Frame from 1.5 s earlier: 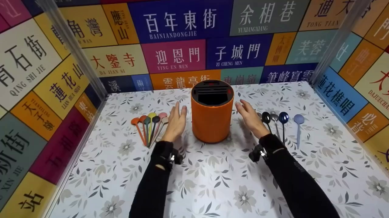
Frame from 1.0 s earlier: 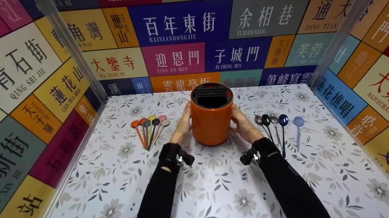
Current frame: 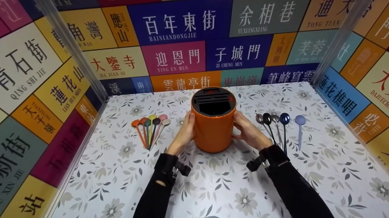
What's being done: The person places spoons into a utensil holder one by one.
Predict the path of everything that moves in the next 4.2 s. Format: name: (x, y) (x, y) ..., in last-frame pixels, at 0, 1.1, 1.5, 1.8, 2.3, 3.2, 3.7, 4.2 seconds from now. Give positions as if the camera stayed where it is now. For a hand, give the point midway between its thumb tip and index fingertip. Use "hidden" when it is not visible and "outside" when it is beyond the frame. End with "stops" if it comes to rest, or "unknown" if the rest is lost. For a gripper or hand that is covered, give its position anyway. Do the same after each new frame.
black spoon: (271, 130) (271, 130) (271, 130) (271, 130) (268, 128) (261, 128) (261, 132) (260, 138)
right hand: (236, 107) (239, 113) (259, 105) (264, 108) (265, 115) (255, 111) (249, 119) (261, 113)

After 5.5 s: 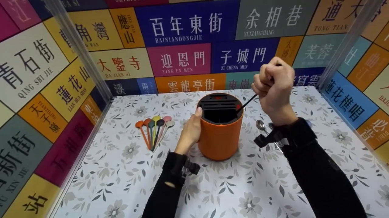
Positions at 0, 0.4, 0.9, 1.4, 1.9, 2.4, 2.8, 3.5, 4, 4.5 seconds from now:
black spoon: (254, 97) (242, 107) (235, 110) hidden hidden hidden hidden hidden hidden hidden
silver metal spoon: (266, 133) (266, 133) (266, 133) (266, 133) (266, 133) (266, 133) (266, 133) (264, 133) (259, 135) (256, 135)
right hand: (273, 72) (252, 84) (237, 89) (229, 88) (243, 80) (258, 85) (264, 101) (259, 124) (256, 129) (248, 131)

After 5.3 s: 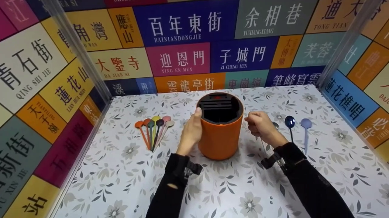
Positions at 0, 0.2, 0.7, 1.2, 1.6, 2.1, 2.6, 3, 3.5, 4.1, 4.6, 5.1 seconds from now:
silver metal spoon: (261, 140) (260, 135) (263, 121) (260, 110) (253, 103) (244, 107) (241, 106) (236, 108) (239, 114) stops
right hand: (254, 119) (259, 112) (274, 93) (282, 82) (280, 79) (264, 86) (250, 86) (236, 88) (245, 79) (250, 86) (259, 101) (265, 116)

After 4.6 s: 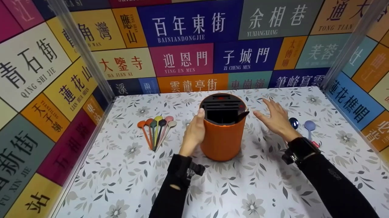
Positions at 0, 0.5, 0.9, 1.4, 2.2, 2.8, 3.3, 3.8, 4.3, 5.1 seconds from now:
silver metal spoon: hidden hidden (278, 134) (273, 132) (263, 137) (267, 135) (265, 133) (270, 121) (273, 109) (261, 99)
right hand: (263, 103) (268, 117) (272, 130) (269, 123) (253, 124) (256, 113) (267, 107) (283, 92) (302, 78) (290, 70)

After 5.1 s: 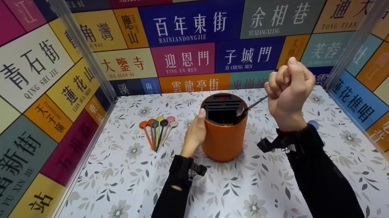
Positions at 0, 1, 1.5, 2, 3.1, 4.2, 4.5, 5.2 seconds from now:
silver metal spoon: (263, 99) (243, 105) (242, 113) stops
lavender spoon: (314, 125) (314, 125) (314, 125) (314, 125) (314, 125) (309, 130) (307, 131) (301, 131)
right hand: (292, 69) (248, 85) (250, 76) (259, 79) (288, 103) (310, 126) (309, 126) (301, 126)

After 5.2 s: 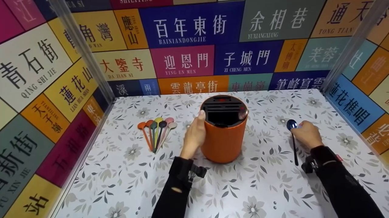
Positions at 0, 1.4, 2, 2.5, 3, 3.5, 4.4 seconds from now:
lavender spoon: (301, 133) (269, 128) (268, 120) hidden hidden (252, 106) (242, 105)
right hand: (299, 128) (269, 110) (271, 101) (282, 90) (286, 83) (262, 91) (237, 89)

